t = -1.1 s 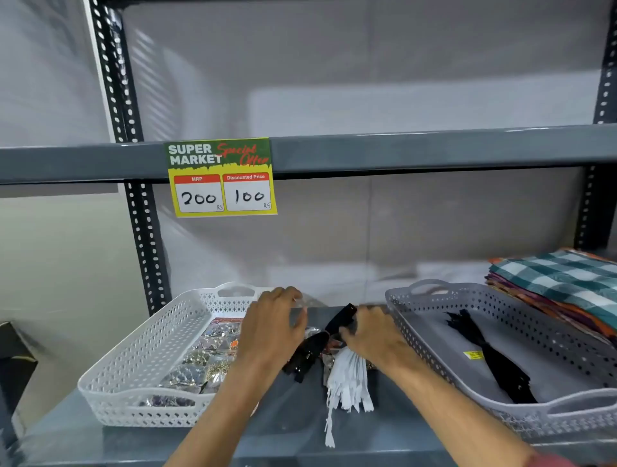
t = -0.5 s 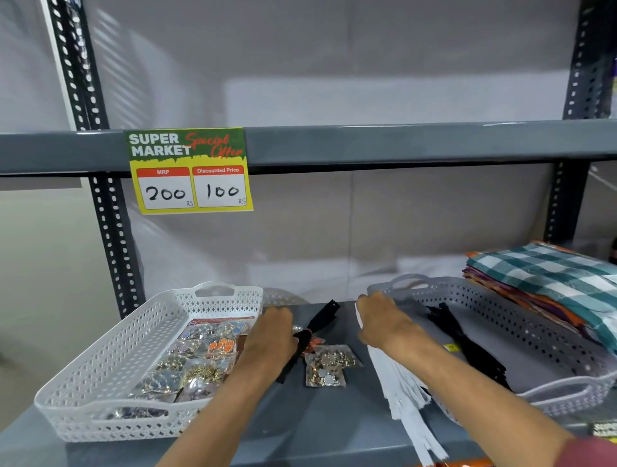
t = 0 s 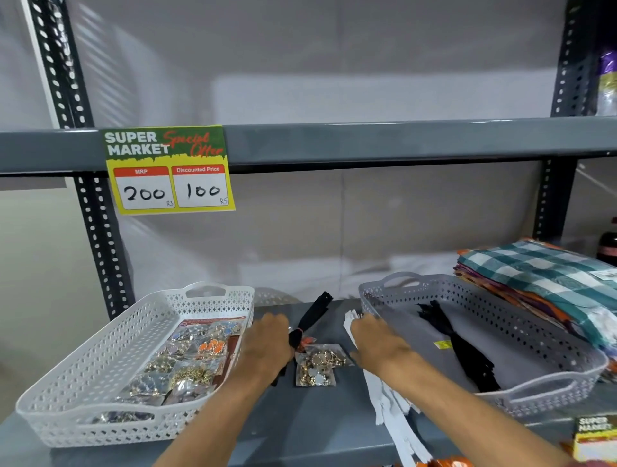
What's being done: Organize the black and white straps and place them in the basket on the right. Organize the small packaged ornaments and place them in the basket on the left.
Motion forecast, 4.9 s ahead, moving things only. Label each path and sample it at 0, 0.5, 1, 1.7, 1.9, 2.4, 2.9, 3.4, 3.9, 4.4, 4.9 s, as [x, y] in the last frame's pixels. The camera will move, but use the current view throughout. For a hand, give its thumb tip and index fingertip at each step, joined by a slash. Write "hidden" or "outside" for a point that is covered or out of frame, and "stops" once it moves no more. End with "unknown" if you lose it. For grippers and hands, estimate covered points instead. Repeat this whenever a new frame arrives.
black zipper strap bundle: [298, 334] [314, 306] [365, 358] [357, 369] stops
packet of silver ornaments: [314, 374] [314, 374] [314, 374] [314, 374] [314, 374] [265, 346] [267, 368] [267, 368] [267, 368] [264, 353] [175, 303]
packet of gold ornaments: [328, 357] [328, 357] [328, 359] [328, 362] [327, 353] [295, 339] [294, 362] [294, 362] [294, 362] [292, 357] [230, 297]
left hand: [288, 342]/[280, 335] [317, 313]/[309, 323] [365, 349]/[349, 365] [307, 362]/[298, 363] [287, 362]/[292, 365] [262, 323]/[265, 319] [278, 312]/[285, 301] [307, 350]/[299, 345] [263, 330]/[266, 323] [266, 333]/[269, 327] [170, 289]/[178, 288]
right hand: [357, 342]/[359, 334] [379, 313]/[382, 311] [360, 314]/[360, 316] [332, 353]/[331, 347] [327, 340]/[326, 335] [305, 323]/[298, 321] [310, 322]/[308, 321] [350, 349]/[346, 335] [294, 345]/[297, 341] [299, 342]/[299, 339] [241, 285]/[243, 284]

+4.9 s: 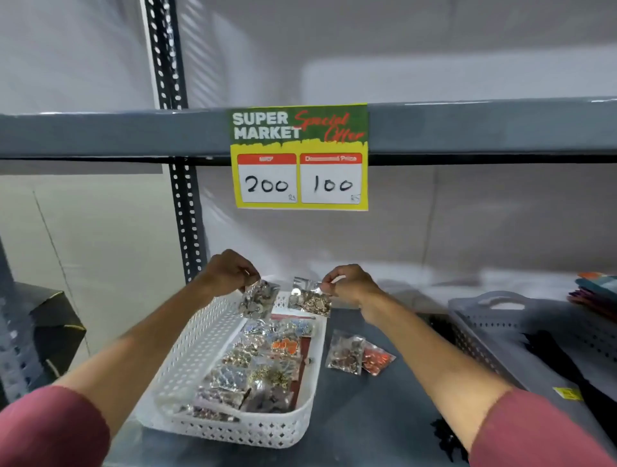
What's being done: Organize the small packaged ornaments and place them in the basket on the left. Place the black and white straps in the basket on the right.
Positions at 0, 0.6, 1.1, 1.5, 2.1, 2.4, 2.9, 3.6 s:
packet of silver ornaments: [258, 299] [258, 325] hidden hidden hidden hidden hidden hidden
packet of gold ornaments: [310, 299] [294, 324] hidden hidden hidden hidden [303, 326] [303, 326]
packet of bronze ornaments: [345, 353] [345, 353] [345, 353] [348, 349] [248, 325] [244, 342] [247, 343] [252, 346]
packet of orange ornaments: [376, 359] [376, 359] [376, 359] [378, 355] [292, 319] [283, 343] [290, 348] [290, 348]
left hand: [249, 281]/[256, 282] [245, 309]/[255, 314] [349, 320]/[357, 322] [349, 320]/[355, 322] [242, 306]/[247, 316] [245, 319]/[256, 320] [365, 303]/[355, 307] [436, 373]/[442, 385]
right hand: [320, 286]/[322, 285] [306, 315]/[304, 307] [366, 332]/[376, 326] [383, 352]/[384, 346] [296, 308]/[295, 302] [289, 330]/[288, 322] [398, 299]/[401, 299] [468, 388]/[459, 373]

